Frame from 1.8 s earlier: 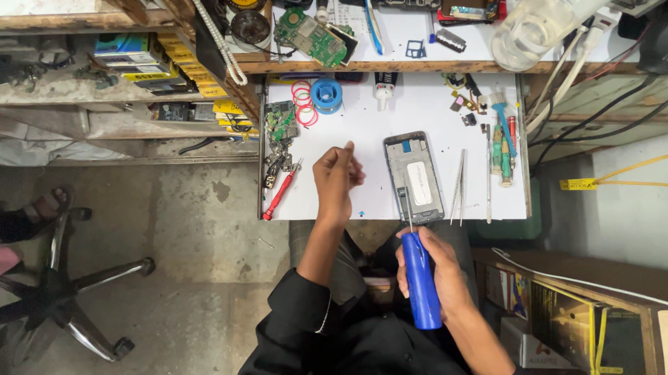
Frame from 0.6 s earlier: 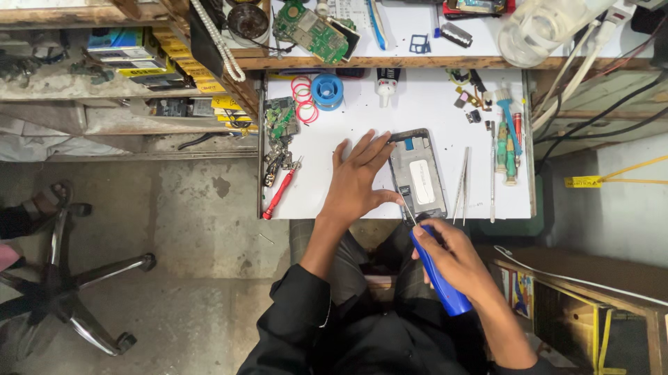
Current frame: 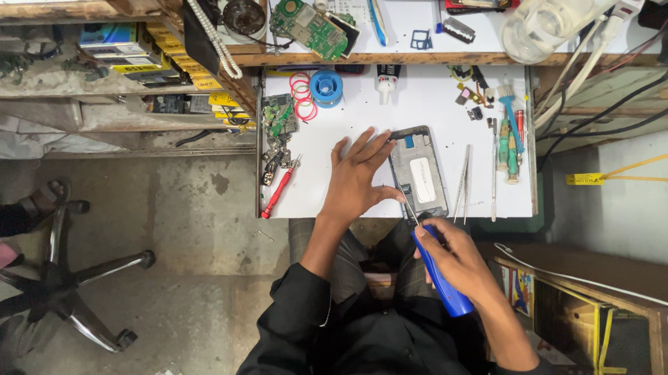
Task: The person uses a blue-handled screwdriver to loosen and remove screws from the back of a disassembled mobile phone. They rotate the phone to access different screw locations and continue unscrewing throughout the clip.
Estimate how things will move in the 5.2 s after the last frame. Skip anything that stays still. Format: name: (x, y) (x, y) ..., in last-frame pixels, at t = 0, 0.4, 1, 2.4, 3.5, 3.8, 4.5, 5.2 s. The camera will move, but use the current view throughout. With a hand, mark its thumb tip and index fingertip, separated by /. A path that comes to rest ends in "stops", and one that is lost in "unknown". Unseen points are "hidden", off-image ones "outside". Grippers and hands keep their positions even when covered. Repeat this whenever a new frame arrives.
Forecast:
blue-handled electric screwdriver: (436, 259) (440, 258) (439, 236) (434, 220) (424, 212) (451, 230) (419, 242) (422, 260)
left hand: (405, 204)/(390, 142) (407, 204)/(391, 143) (407, 203)/(391, 137) (410, 199)/(392, 128) (399, 189)/(394, 128) (398, 190)/(378, 107) (392, 158)/(400, 155) (355, 153)/(362, 142)
right hand: (418, 231)/(414, 232) (420, 229)/(415, 236) (415, 206)/(423, 223) (405, 185)/(415, 207) (393, 183)/(408, 205) (422, 203)/(426, 213) (411, 218)/(401, 217) (419, 226)/(405, 233)

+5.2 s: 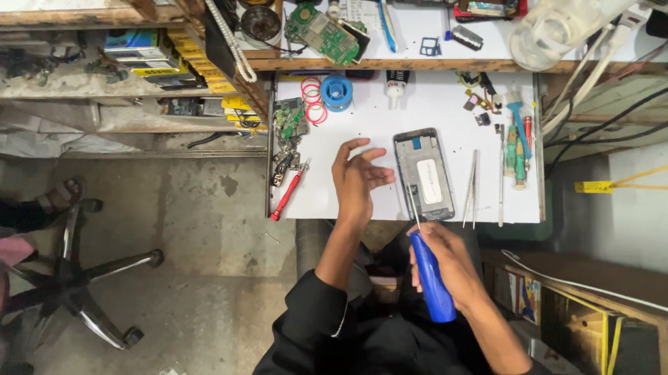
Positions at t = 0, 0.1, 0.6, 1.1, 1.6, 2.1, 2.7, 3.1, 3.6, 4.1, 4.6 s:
blue-handled electric screwdriver: (428, 265) (436, 261) (448, 231) (441, 227) (441, 231) (444, 229) (437, 223) (427, 220) (430, 222) (420, 217) (422, 217)
left hand: (363, 156)/(370, 146) (372, 161)/(379, 154) (421, 200)/(410, 164) (410, 195)/(403, 169) (410, 195)/(401, 168) (412, 204)/(404, 171) (412, 210)/(418, 178) (411, 211)/(411, 182) (409, 211)/(411, 183) (410, 211)/(410, 178) (411, 207)/(409, 172)
right hand: (425, 230)/(412, 237) (432, 227)/(418, 232) (437, 202)/(432, 206) (425, 200)/(426, 201) (424, 205)/(425, 208) (424, 199)/(424, 209) (419, 184)/(420, 202) (413, 178)/(410, 197) (413, 180)/(412, 200) (410, 177)/(411, 195) (416, 176)/(422, 184)

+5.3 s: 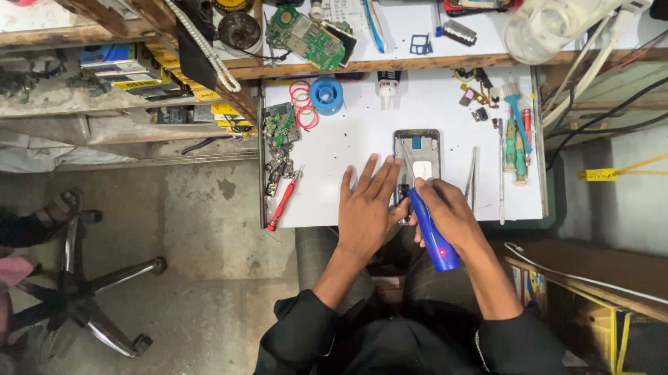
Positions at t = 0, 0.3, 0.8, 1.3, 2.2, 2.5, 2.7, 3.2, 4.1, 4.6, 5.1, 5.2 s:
right hand: (418, 181)/(412, 200) (417, 178)/(414, 195) (415, 183)/(419, 188) (412, 181)/(418, 190) (413, 179)/(419, 187) (413, 178)/(418, 185) (408, 179)/(413, 188) stops

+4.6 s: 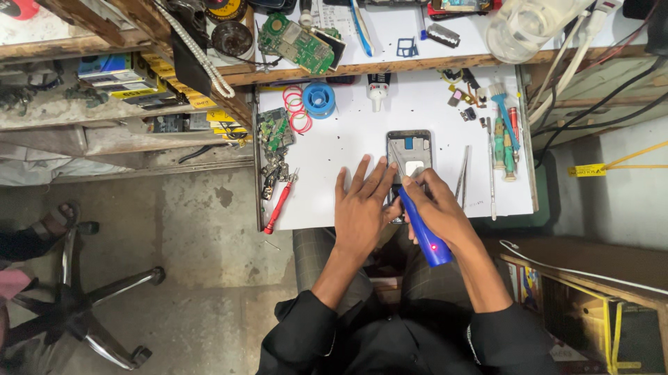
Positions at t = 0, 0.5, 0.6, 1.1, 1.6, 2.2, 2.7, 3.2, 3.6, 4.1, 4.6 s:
blue-handled electric screwdriver: (416, 217) (410, 215) (410, 215) (409, 215) (410, 216) (410, 217) (412, 230) (392, 259) (423, 226) (422, 219) (421, 219)
left hand: (401, 201)/(393, 164) (399, 203)/(392, 164) (398, 203)/(391, 163) (399, 203)/(390, 164) (400, 203)/(390, 163) (397, 204)/(389, 165) (376, 161)/(378, 155) (324, 135)/(332, 144) (386, 171)/(380, 144) (396, 184)/(392, 161) (395, 185)/(392, 162)
right hand: (405, 181)/(409, 192) (403, 177)/(409, 188) (402, 178)/(408, 188) (401, 178)/(407, 187) (399, 179)/(406, 189) (399, 181)/(405, 191) (403, 194)/(397, 200) (379, 221)/(374, 230) (416, 189)/(409, 197) (409, 184)/(418, 192) (407, 184)/(416, 192)

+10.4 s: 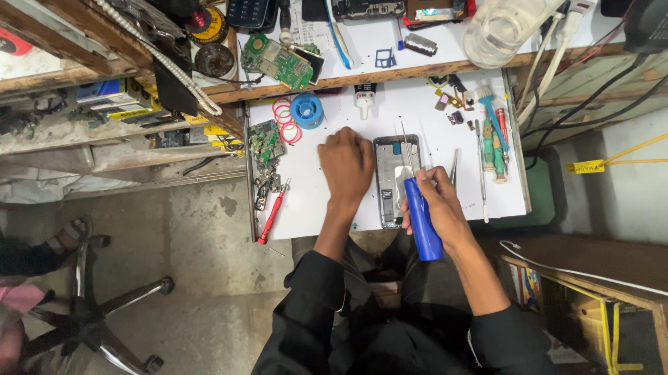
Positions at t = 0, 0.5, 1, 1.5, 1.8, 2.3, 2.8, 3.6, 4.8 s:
blue-handled electric screwdriver: (419, 209) (420, 210) (420, 211) (431, 208) (434, 222) (440, 221) (441, 230) (444, 237) (437, 241)
left hand: (362, 139)/(359, 144) (379, 142)/(373, 140) (368, 152)/(361, 131) (394, 177)/(367, 146) (356, 182)/(350, 160) (333, 167)/(325, 154) (386, 189)/(362, 167) (393, 194)/(367, 167) (394, 193)/(368, 168)
right hand: (421, 172)/(420, 184) (420, 173)/(422, 184) (416, 175)/(417, 185) (428, 175)/(430, 178) (431, 190)/(434, 192) (439, 188)/(440, 193) (431, 202)/(431, 200) (426, 208)/(426, 219) (415, 216)/(426, 223)

